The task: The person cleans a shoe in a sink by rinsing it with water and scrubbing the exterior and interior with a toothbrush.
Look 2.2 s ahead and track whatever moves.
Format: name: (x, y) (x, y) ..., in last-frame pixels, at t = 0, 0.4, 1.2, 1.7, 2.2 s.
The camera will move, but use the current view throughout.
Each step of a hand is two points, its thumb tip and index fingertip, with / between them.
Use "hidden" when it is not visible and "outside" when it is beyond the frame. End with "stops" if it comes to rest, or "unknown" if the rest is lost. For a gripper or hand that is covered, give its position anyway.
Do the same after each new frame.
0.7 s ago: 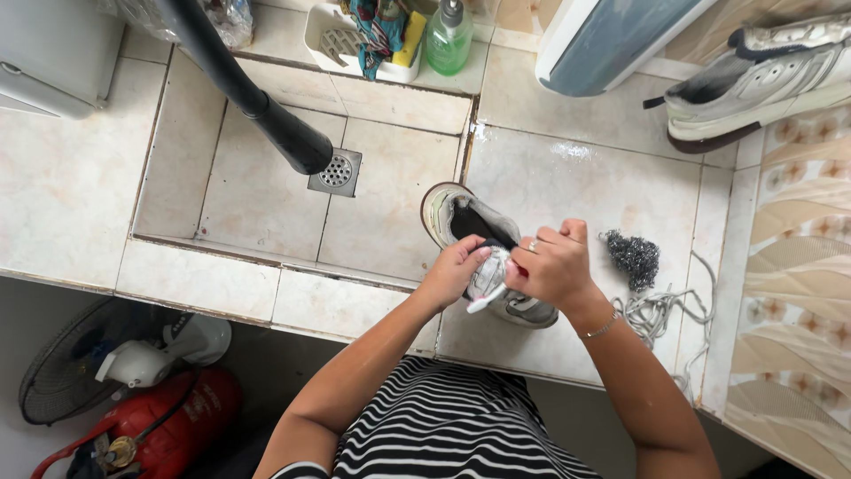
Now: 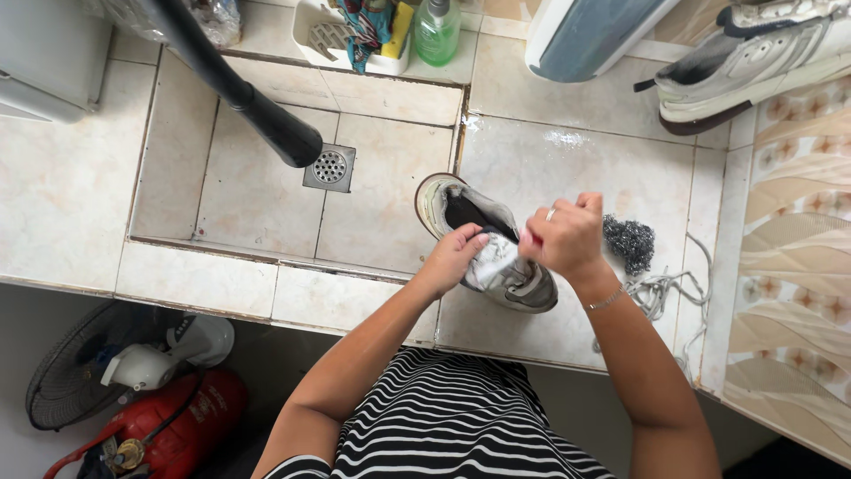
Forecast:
white and red toothbrush: (519, 253) (529, 240) (541, 261) (528, 277) (550, 271)
left hand: (488, 238)/(496, 243) (493, 250)/(494, 243) (487, 247)/(488, 243) (483, 251)/(482, 249) (474, 257)/(474, 253)
right hand: (525, 232)/(538, 242) (538, 223)/(548, 230) (560, 241)/(560, 248) (554, 259)/(555, 267) (574, 255)/(581, 246)

